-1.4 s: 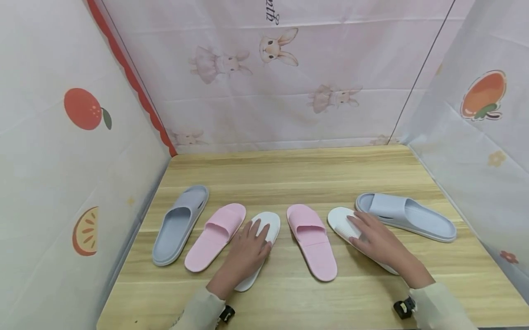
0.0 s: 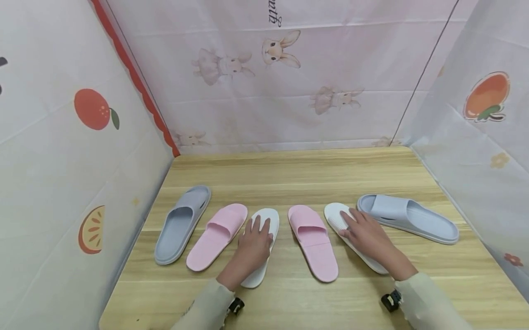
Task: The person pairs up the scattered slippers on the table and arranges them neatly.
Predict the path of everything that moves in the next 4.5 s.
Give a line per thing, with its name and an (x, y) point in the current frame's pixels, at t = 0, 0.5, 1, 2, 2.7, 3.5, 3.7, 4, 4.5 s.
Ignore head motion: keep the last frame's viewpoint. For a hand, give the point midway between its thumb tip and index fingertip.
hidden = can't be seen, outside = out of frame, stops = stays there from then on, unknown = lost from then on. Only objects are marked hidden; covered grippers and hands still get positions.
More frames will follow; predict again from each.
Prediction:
white slipper: (259, 247) (259, 239) (261, 231) (267, 217) (270, 208) (273, 200) (274, 198) (275, 196) (276, 191)
white slipper: (357, 238) (351, 230) (347, 223) (336, 213) (327, 204) (319, 196) (317, 194) (314, 191) (310, 187)
left hand: (267, 226) (267, 219) (268, 212) (273, 197) (275, 189) (278, 182) (279, 180) (280, 179) (281, 175)
right hand: (337, 221) (332, 215) (328, 209) (317, 197) (309, 191) (303, 184) (302, 182) (300, 179) (298, 176)

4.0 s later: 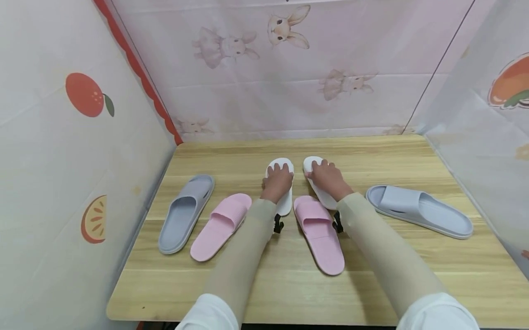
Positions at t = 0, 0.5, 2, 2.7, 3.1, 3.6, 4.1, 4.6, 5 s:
white slipper: (280, 187) (281, 183) (283, 175) stops
white slipper: (321, 182) (317, 178) (311, 172) stops
left hand: (285, 170) (287, 166) (288, 158) (289, 154) (289, 155) (289, 152) (264, 161) (227, 205) (230, 211)
right hand: (306, 170) (304, 166) (300, 160) (298, 156) (298, 154) (301, 151) (306, 158) (298, 208) (298, 214)

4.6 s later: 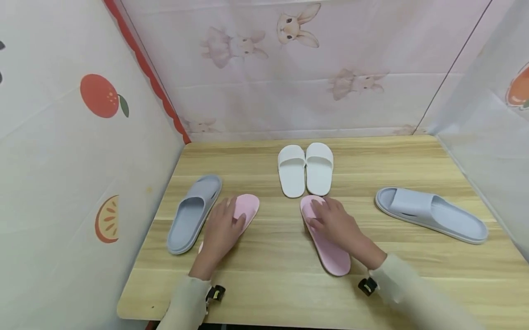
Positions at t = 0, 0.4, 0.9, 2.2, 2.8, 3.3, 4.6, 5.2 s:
pink slipper: (229, 227) (228, 228) (236, 235) (244, 247) (245, 247) (247, 245) (240, 233) (237, 223)
pink slipper: (326, 235) (326, 236) (325, 237) (305, 244) (292, 242) (283, 241) (274, 229) (270, 221)
left hand: (235, 205) (238, 211) (239, 216) (246, 225) (247, 224) (248, 223) (242, 211) (239, 202)
right hand: (306, 209) (307, 215) (305, 218) (287, 224) (275, 220) (267, 219) (258, 208) (255, 201)

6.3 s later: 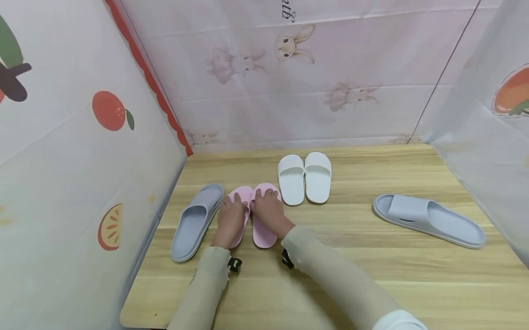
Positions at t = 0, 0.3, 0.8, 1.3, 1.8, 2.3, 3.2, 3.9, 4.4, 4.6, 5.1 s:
pink slipper: (236, 216) (237, 216) (237, 213) (236, 210) (236, 206) (236, 201) (236, 196) (236, 192) (235, 189) stops
pink slipper: (266, 215) (266, 213) (265, 211) (264, 208) (263, 206) (262, 201) (261, 195) (260, 191) (259, 187) stops
left hand: (238, 198) (238, 197) (238, 194) (238, 192) (237, 190) (237, 185) (237, 183) (237, 179) (236, 174) stops
right hand: (252, 197) (251, 195) (252, 192) (253, 190) (251, 186) (251, 182) (249, 177) (250, 173) (249, 172) stops

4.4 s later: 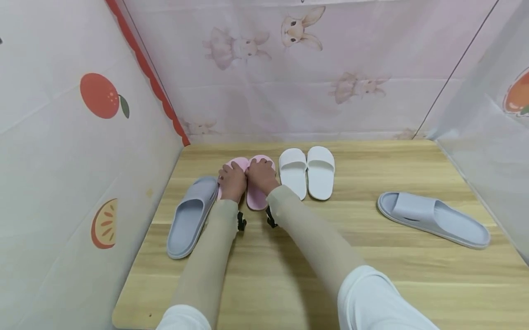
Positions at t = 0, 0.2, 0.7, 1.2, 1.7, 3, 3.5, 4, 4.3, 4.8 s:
gray slipper: (433, 218) (433, 218) (433, 218) (433, 218) (433, 218) (433, 218) (433, 219) (434, 222) (431, 229) (426, 236)
left hand: (235, 168) (235, 167) (235, 166) (235, 157) (224, 170) (210, 195) (200, 198) (202, 195) (203, 197) (203, 201)
right hand: (249, 166) (248, 163) (248, 162) (250, 158) (277, 172) (409, 191) (416, 202) (415, 207) (412, 210) (413, 213)

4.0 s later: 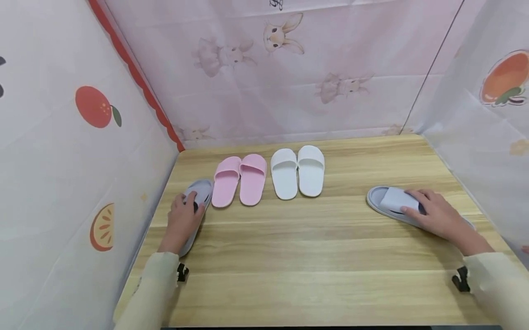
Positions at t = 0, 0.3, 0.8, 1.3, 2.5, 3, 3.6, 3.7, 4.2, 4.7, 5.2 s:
gray slipper: (190, 219) (191, 222) (192, 227) (194, 236) (203, 252) (210, 256) (221, 259) (225, 259) (237, 259) (248, 258) (261, 258)
gray slipper: (419, 213) (416, 219) (411, 226) (403, 231) (390, 238) (384, 241) (373, 243) (371, 243) (361, 245) (350, 247) (338, 249)
left hand: (196, 197) (196, 199) (197, 203) (198, 211) (207, 226) (213, 229) (226, 231) (229, 231) (242, 231) (254, 231) (269, 232)
right hand: (400, 199) (397, 202) (397, 205) (393, 207) (380, 213) (373, 216) (363, 218) (360, 218) (352, 221) (343, 222) (332, 224)

